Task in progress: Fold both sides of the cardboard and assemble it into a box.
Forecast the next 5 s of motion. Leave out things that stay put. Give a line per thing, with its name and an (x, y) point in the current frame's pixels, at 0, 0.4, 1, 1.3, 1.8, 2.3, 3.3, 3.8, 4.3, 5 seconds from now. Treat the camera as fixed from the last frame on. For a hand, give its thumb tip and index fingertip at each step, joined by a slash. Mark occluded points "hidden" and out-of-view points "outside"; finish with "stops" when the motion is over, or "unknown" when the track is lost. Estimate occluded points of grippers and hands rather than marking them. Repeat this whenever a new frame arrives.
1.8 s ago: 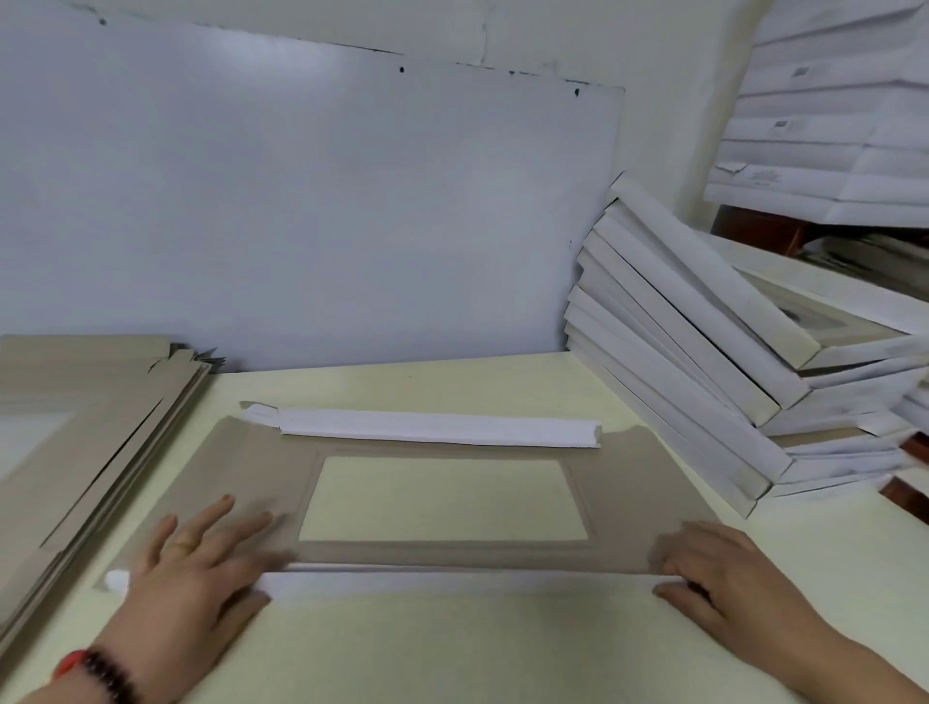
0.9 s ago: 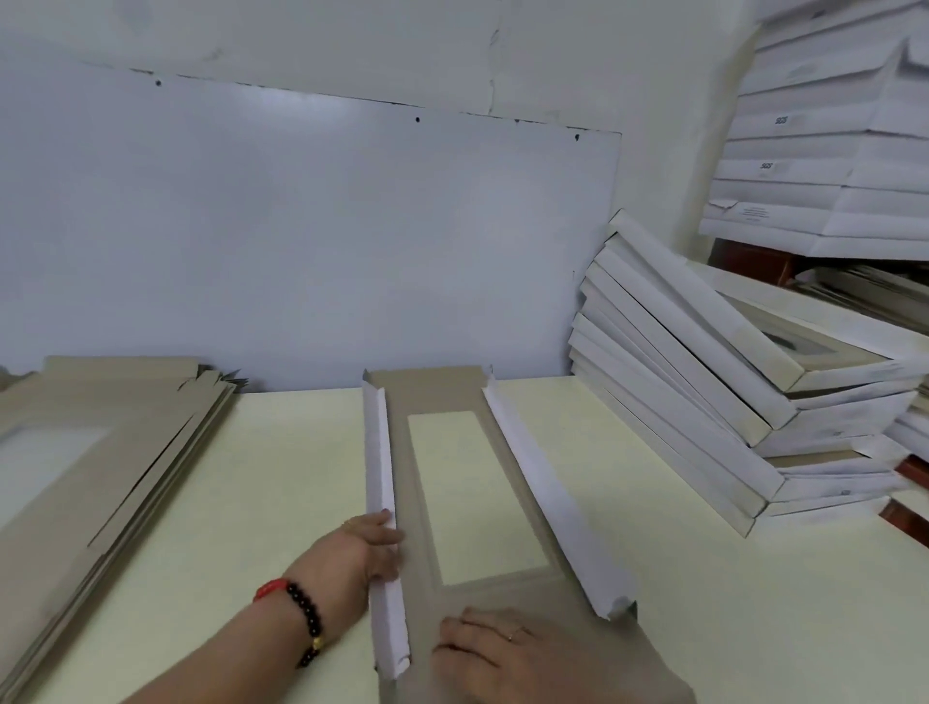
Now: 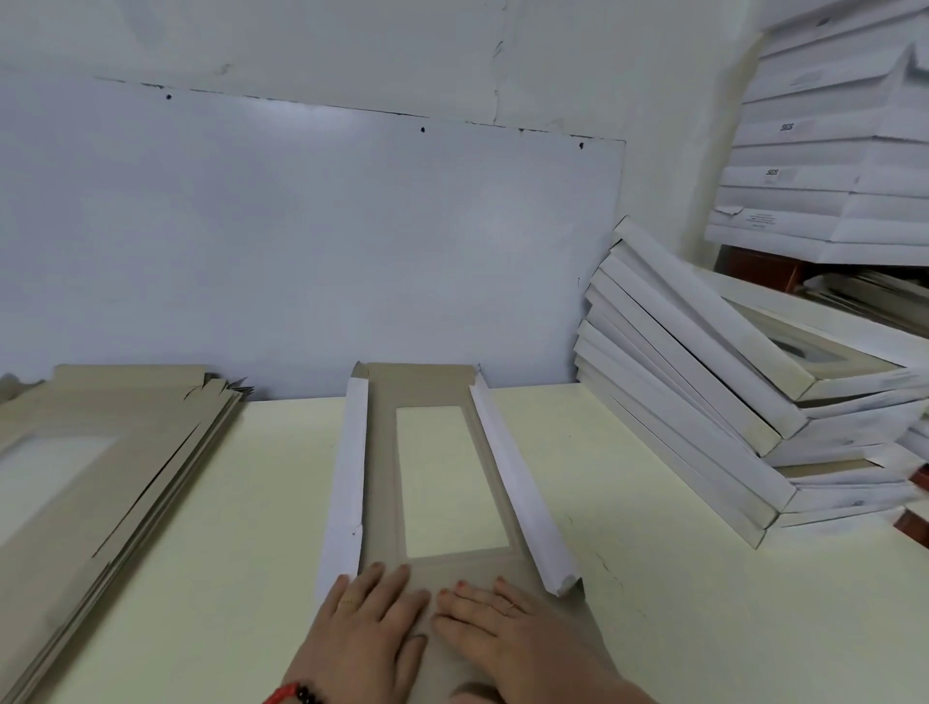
brown and white cardboard box blank with window: (450, 501) (451, 501) (448, 496) (445, 495) (435, 492) (423, 478) (424, 473) (422, 475) (419, 476) (418, 486)
left hand: (419, 654)/(422, 638) (399, 612)/(390, 642) outside/(380, 657) (320, 662)/(358, 608) (354, 587)/(337, 590) (450, 612)/(445, 541) (405, 631)/(359, 553) (388, 599)/(354, 535) (378, 600)/(355, 547) (376, 630)/(366, 640)
right hand: (452, 680)/(437, 661) (456, 690)/(468, 628) (534, 661)/(514, 594) (567, 688)/(521, 592) (539, 576)/(546, 524) (453, 591)/(457, 554) (501, 610)/(515, 587) (504, 557)/(514, 510) (504, 511)/(512, 517) (499, 608)/(514, 631)

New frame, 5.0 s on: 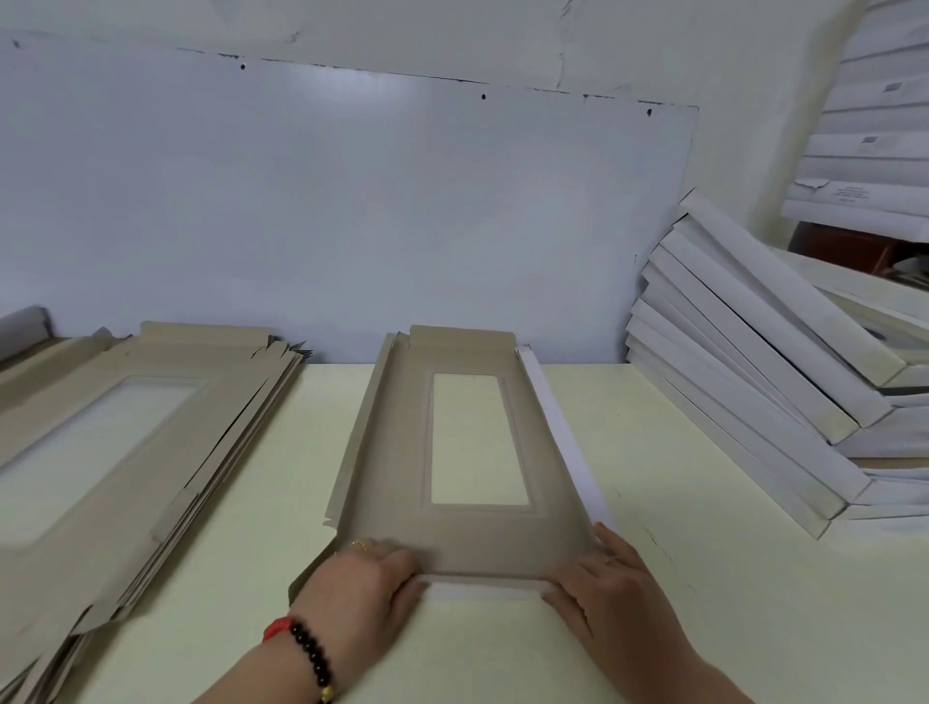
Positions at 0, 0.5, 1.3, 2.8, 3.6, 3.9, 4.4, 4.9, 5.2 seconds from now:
brown and white cardboard box blank with window: (473, 447) (465, 446) (465, 443) (456, 434) (460, 435) (461, 433) (460, 435) (412, 464) (408, 472)
left hand: (433, 574)/(423, 582) (438, 538)/(455, 519) (449, 591)/(403, 621) (490, 568)/(469, 500) (469, 595)/(397, 508) (458, 575)/(395, 505) (496, 656)/(484, 580) (535, 534)/(507, 503) (488, 559)/(493, 530)
right hand: (548, 568)/(562, 591) (519, 586)/(509, 536) (571, 611)/(573, 578) (473, 553)/(462, 491) (531, 536)/(560, 481) (558, 552)/(561, 560) (600, 513)/(552, 472) (485, 653)/(482, 625) (532, 628)/(513, 599)

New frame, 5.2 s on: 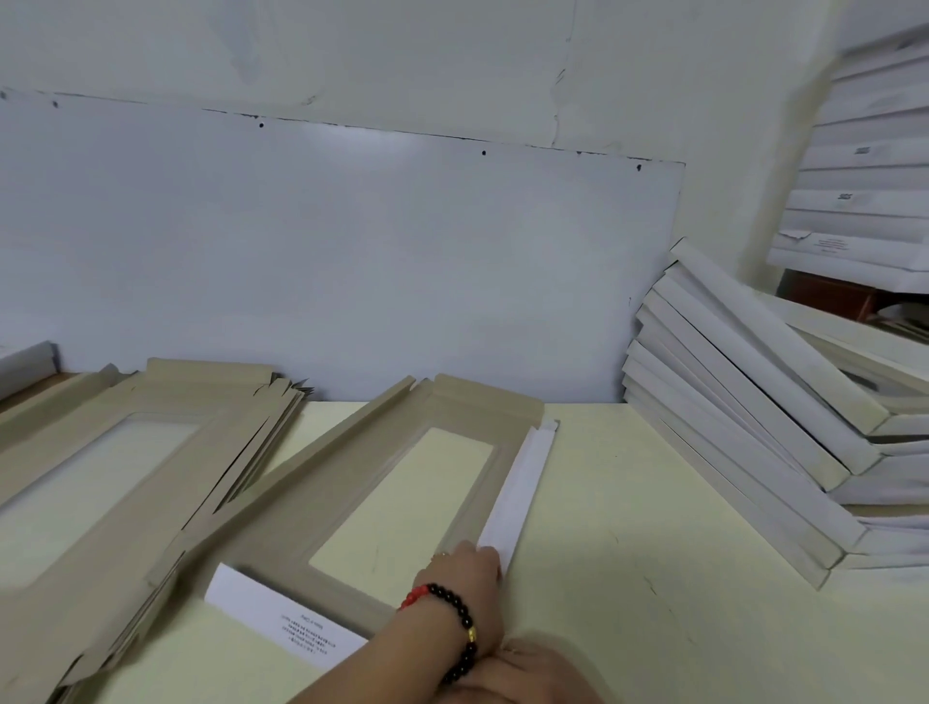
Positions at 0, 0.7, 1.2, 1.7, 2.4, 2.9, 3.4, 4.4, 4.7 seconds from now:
brown and white cardboard box blank with window: (406, 515) (499, 524) (503, 493) (504, 505) (468, 509) (477, 511) (473, 504) stops
left hand: (485, 607)/(491, 577) (449, 622)/(498, 615) (454, 572)/(482, 536) (480, 588)/(489, 593) (468, 636)/(496, 583) (398, 647)/(406, 648) (414, 581)/(423, 555) (447, 634)/(457, 611) (489, 640)/(488, 567)
right hand: (529, 683)/(510, 651) (695, 598)/(651, 547) (616, 639)/(624, 612) (545, 622)/(519, 589) outside/(600, 675) (601, 640)/(579, 641) (563, 589)/(554, 560) (538, 661)/(522, 610) (497, 672)/(470, 596)

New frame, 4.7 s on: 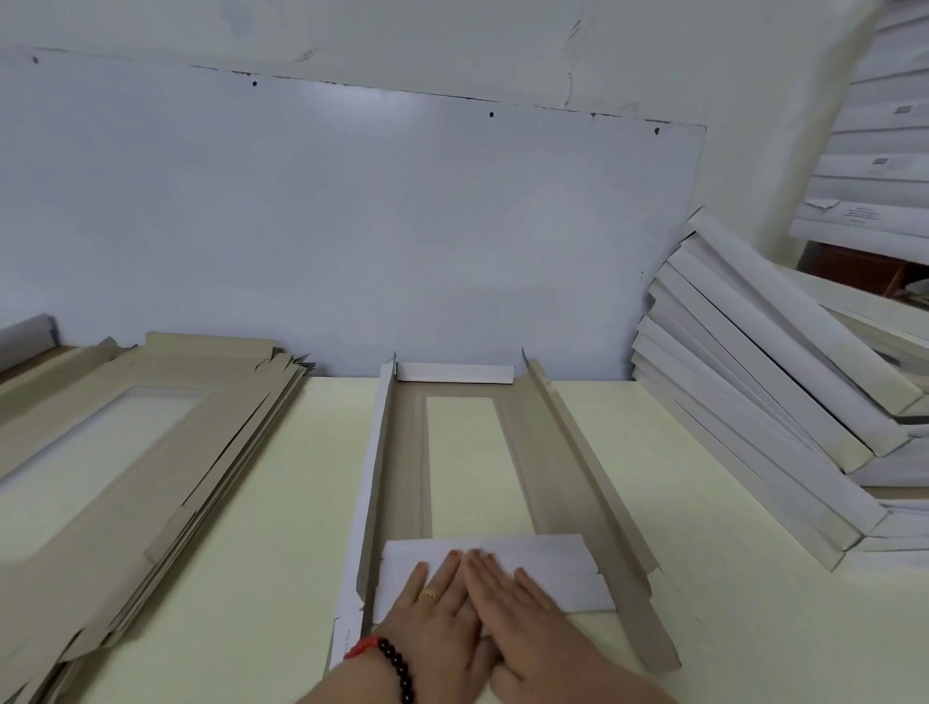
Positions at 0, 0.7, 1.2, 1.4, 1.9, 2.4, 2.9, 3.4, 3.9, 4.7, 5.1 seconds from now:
brown and white cardboard box blank with window: (476, 479) (478, 477) (478, 479) (474, 479) (479, 458) (478, 465) (478, 467) (480, 467) (481, 466) stops
left hand: (494, 618)/(493, 545) (487, 614)/(393, 609) (452, 605)/(420, 515) (448, 607)/(417, 543) (424, 543)/(427, 539) (435, 557)/(422, 558) (463, 586)/(477, 532) (506, 664)/(434, 553) (435, 595)/(430, 569) (495, 574)/(477, 511) (494, 590)/(440, 517)
right hand: (502, 650)/(475, 574) (553, 598)/(577, 583) (551, 580)/(565, 502) (556, 568)/(565, 523) (560, 547)/(570, 537) (549, 579)/(574, 590) (477, 631)/(484, 598) (542, 610)/(570, 590) (587, 596)/(592, 588) (500, 591)/(497, 544) (517, 576)/(531, 508)

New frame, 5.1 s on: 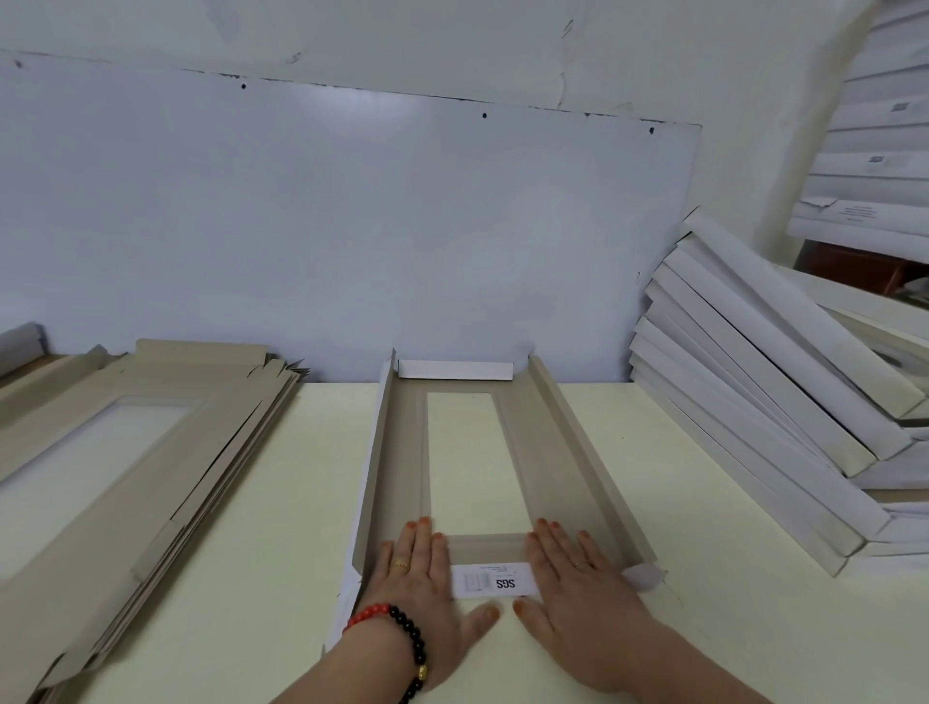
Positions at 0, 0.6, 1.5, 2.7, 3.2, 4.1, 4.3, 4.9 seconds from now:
left hand: (491, 603)/(436, 526) (472, 584)/(425, 537) (432, 621)/(446, 609) (427, 570)/(399, 551) (396, 550)/(388, 556) (364, 567)/(397, 582) (351, 592)/(380, 601) (405, 590)/(400, 582)
right hand: (515, 587)/(528, 516) (521, 585)/(545, 526) (562, 677)/(545, 623) (579, 547)/(572, 513) (599, 537)/(582, 540) (607, 551)/(570, 555) (641, 578)/(585, 582) (625, 624)/(602, 633)

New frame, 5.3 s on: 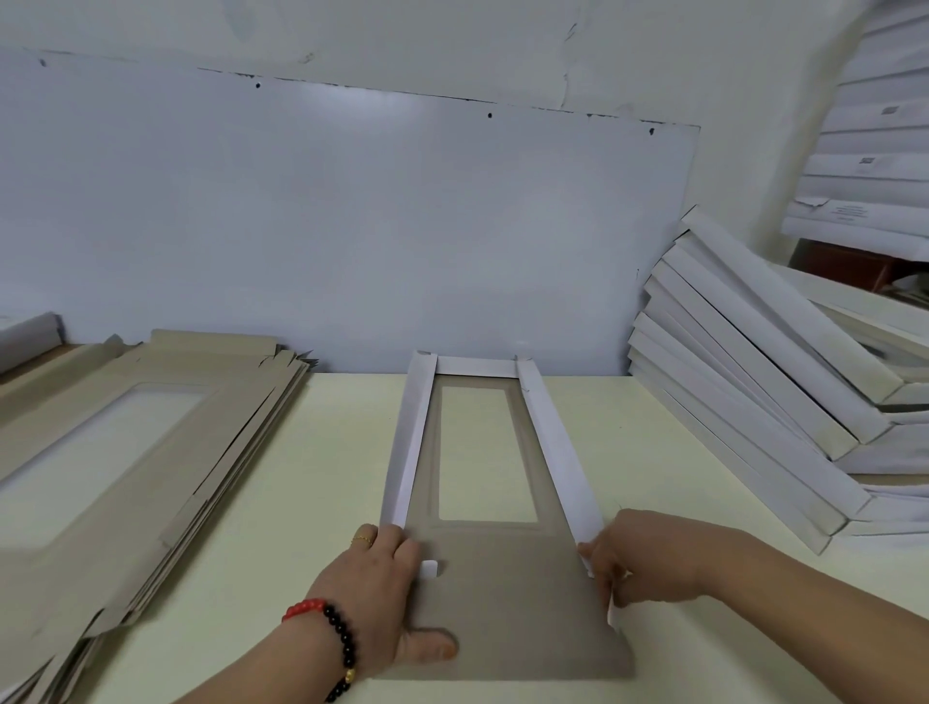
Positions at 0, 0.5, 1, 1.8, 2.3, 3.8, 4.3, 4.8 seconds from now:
left hand: (452, 648)/(425, 557) (448, 615)/(424, 559) (399, 548)/(405, 549) (404, 622)/(431, 518) (407, 554)/(428, 516) (420, 537)/(419, 531) (399, 549)/(426, 547) (457, 548)/(470, 537)
right hand: (617, 590)/(596, 593) (578, 563)/(603, 580) (614, 571)/(570, 552) (647, 612)/(585, 561) (606, 571)/(583, 566) (575, 536)/(563, 524) (569, 568)/(576, 562) (514, 543)/(504, 544)

